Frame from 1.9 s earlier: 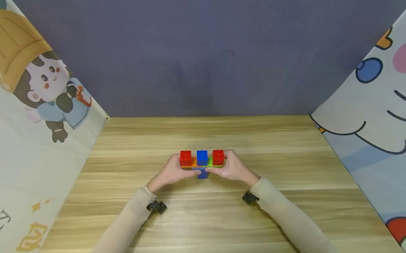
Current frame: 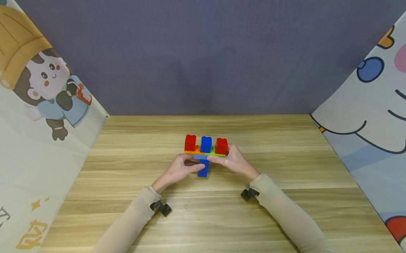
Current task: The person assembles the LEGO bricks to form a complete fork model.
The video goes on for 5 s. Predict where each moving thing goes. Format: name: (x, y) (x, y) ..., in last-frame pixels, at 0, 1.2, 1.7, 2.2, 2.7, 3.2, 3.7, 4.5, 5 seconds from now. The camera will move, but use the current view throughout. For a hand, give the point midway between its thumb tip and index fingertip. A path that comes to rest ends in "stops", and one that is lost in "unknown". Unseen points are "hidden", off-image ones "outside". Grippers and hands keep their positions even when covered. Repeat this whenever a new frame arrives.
LEGO fork head with red and blue prongs: (206, 148) (205, 152) (203, 157) stops
right hand: (209, 157) (209, 159) (208, 164) stops

